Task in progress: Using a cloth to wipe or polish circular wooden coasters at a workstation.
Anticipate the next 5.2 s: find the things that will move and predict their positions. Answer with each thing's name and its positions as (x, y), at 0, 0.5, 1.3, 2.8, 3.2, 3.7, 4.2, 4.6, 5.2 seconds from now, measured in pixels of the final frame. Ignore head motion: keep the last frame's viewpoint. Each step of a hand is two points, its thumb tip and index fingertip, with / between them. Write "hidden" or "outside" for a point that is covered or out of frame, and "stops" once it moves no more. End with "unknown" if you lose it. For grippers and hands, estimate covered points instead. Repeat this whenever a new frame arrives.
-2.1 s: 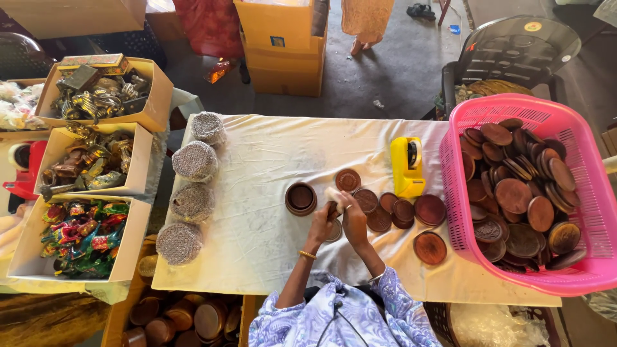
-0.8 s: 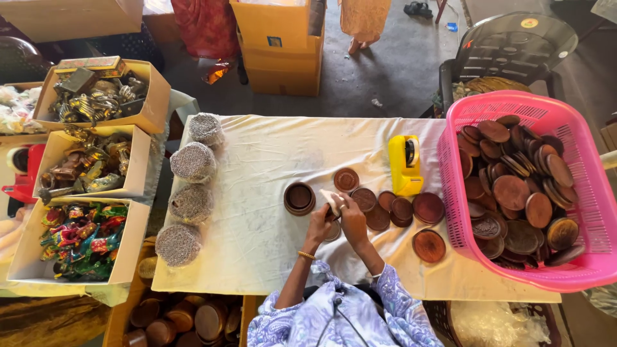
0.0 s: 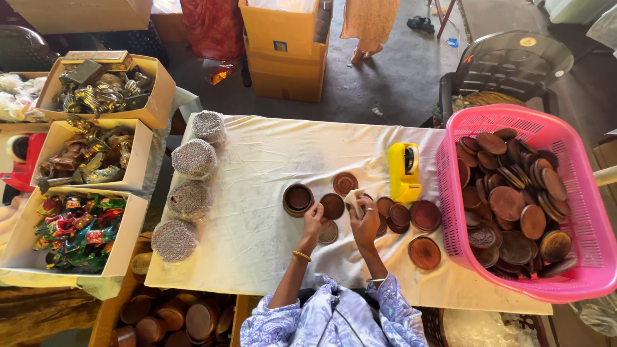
small white cloth: (355, 200) (330, 203) (343, 212) (337, 203) (345, 213) (337, 212) (337, 218) (340, 211) (342, 206)
dark round wooden coaster: (331, 206) (329, 200) (333, 205) (325, 215) (325, 217) (323, 213) (328, 212) stops
left hand: (320, 201)/(327, 204) (320, 203)/(328, 205) (323, 207)/(331, 204) (305, 203)/(331, 199) (308, 203)/(330, 196) (331, 213)/(330, 200) (332, 212)/(334, 202) (337, 212)/(336, 198) (305, 203)/(338, 206)
right hand: (351, 205)/(359, 200) (336, 217)/(328, 200) (345, 212)/(348, 196) (355, 205)/(349, 196) (344, 213)/(358, 197) (335, 218)/(357, 192) (341, 218)/(344, 208) stops

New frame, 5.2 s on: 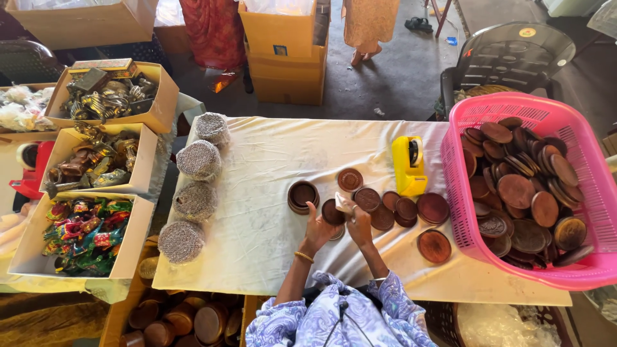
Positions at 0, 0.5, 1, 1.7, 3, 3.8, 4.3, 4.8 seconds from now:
small white cloth: (344, 202) (330, 200) (326, 198) (345, 204) (349, 210) (342, 208) (336, 205) (339, 216)
left hand: (307, 201)/(340, 203) (301, 201)/(334, 195) (302, 198)/(335, 194) (335, 213)/(341, 204) (337, 216)/(335, 211) (332, 209)/(329, 202) (330, 215)/(331, 209) (330, 206)/(329, 204)
right hand: (343, 210)/(345, 200) (330, 213)/(323, 195) (320, 212)/(320, 192) (344, 206)/(350, 189) (349, 207)/(348, 199) (342, 208)/(343, 196) (341, 212)/(335, 198) (340, 212)/(340, 204)

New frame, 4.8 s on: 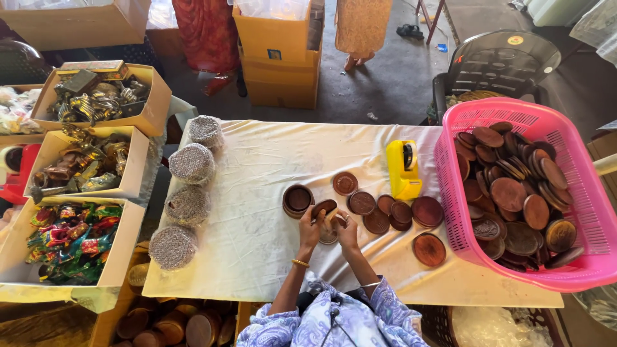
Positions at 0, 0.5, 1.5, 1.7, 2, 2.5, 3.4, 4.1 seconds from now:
small white cloth: (334, 219) (334, 206) (328, 210) (337, 200) (338, 202) (333, 205) (334, 206) (319, 213)
left hand: (325, 209)/(323, 206) (325, 217)/(327, 211) (316, 205)/(327, 208) (319, 207)/(332, 209) (317, 207)/(329, 209) (315, 205)/(326, 209) (310, 204)/(323, 205) (300, 205)/(316, 210)
right hand: (334, 215)/(334, 207) (338, 211)/(334, 199) (332, 211)/(329, 205) (338, 205)/(336, 197) (334, 206)/(334, 198) (331, 208)/(328, 196) (331, 210)/(329, 201) (321, 222)/(315, 213)

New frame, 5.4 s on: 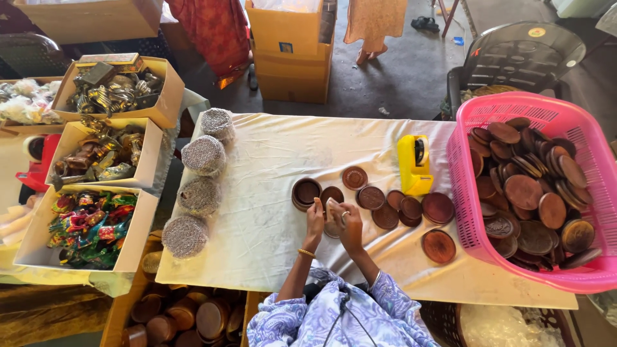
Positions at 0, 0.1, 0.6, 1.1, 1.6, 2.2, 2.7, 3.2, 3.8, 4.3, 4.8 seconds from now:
small white cloth: (333, 206) (332, 206) (335, 203) (343, 202) (340, 216) (348, 201) (353, 199) (349, 207) (326, 214) (336, 201) (343, 197)
dark round wooden coaster: (332, 199) (337, 203) (333, 202) (338, 214) (333, 201) (334, 205) (338, 204) (338, 201) (317, 206) (327, 208) (335, 207)
left hand: (318, 199)/(327, 210) (322, 199)/(331, 212) (321, 200)/(336, 202) (344, 213)/(340, 206) (322, 198)/(326, 198) (331, 206)/(330, 200) (336, 204)/(334, 199) (335, 203)/(333, 198) (302, 196)/(325, 186) (309, 196)/(338, 191) (319, 197)/(345, 195)
right hand: (335, 212)/(332, 200) (333, 214)/(330, 202) (338, 211)/(335, 201) (348, 202)/(344, 195) (336, 212)/(337, 207) (345, 206)/(344, 191) (352, 205)/(356, 193) (346, 206)/(351, 196) (334, 217)/(329, 208) (337, 210)/(334, 195) (341, 203)/(339, 189)

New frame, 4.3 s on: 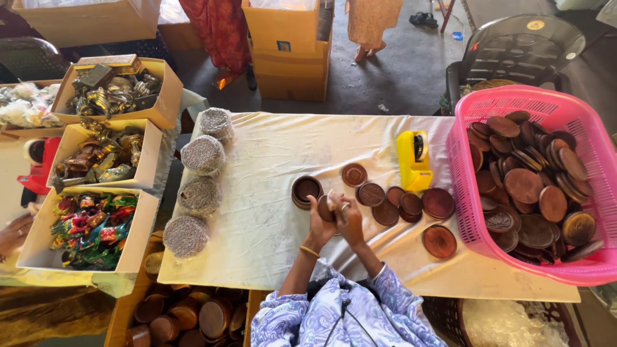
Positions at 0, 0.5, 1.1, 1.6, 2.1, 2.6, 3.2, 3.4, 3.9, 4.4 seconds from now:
small white cloth: (335, 200) (341, 197) (331, 210) (323, 207) (322, 209) (328, 204) (331, 197) (339, 198) (331, 203) (333, 203)
dark round wooden coaster: (326, 208) (333, 207) (329, 207) (327, 208) (331, 198) (329, 197) (329, 196) (334, 217) (324, 200) (326, 208)
left hand: (308, 196)/(336, 191) (317, 197)/(344, 195) (308, 197)/(335, 191) (304, 196)/(334, 194) (301, 195)/(335, 191) (306, 192)/(330, 190) (315, 195)/(331, 194) (328, 198)/(337, 206) (311, 196)/(324, 198) (315, 197)/(328, 202)
right hand: (336, 210)/(332, 195) (340, 203)/(337, 189) (328, 216)/(324, 205) (319, 220)/(321, 202) (319, 221)/(322, 201) (324, 217)/(325, 200) (329, 213)/(337, 192) (337, 206)/(339, 192) (329, 216)/(334, 199) (338, 208)/(334, 198)

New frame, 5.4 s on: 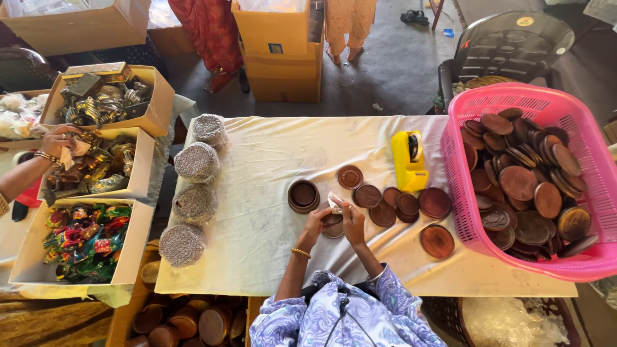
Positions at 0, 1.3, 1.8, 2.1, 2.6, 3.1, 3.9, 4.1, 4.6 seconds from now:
small white cloth: (335, 201) (326, 201) (322, 218) (327, 222) (327, 222) (408, 209) (388, 198) (391, 204) (388, 207)
dark round wooden coaster: (332, 218) (321, 217) (300, 198) (297, 195) (297, 193) (300, 193) stops
left hand: (327, 205)/(333, 204) (312, 200)/(328, 202) (306, 202)/(304, 193) (301, 206)/(304, 192) (310, 214)/(303, 188) (308, 214)/(304, 188) (313, 217)/(316, 202) (314, 214)/(319, 205) (339, 236)/(336, 206)
right hand: (343, 202)/(335, 195) (315, 222)/(323, 196) (327, 221)/(321, 211) (328, 222)/(325, 214) (330, 223)/(330, 214) (413, 215)/(416, 199) (387, 205)/(388, 199) (384, 207)/(388, 204) (381, 210)/(384, 207)

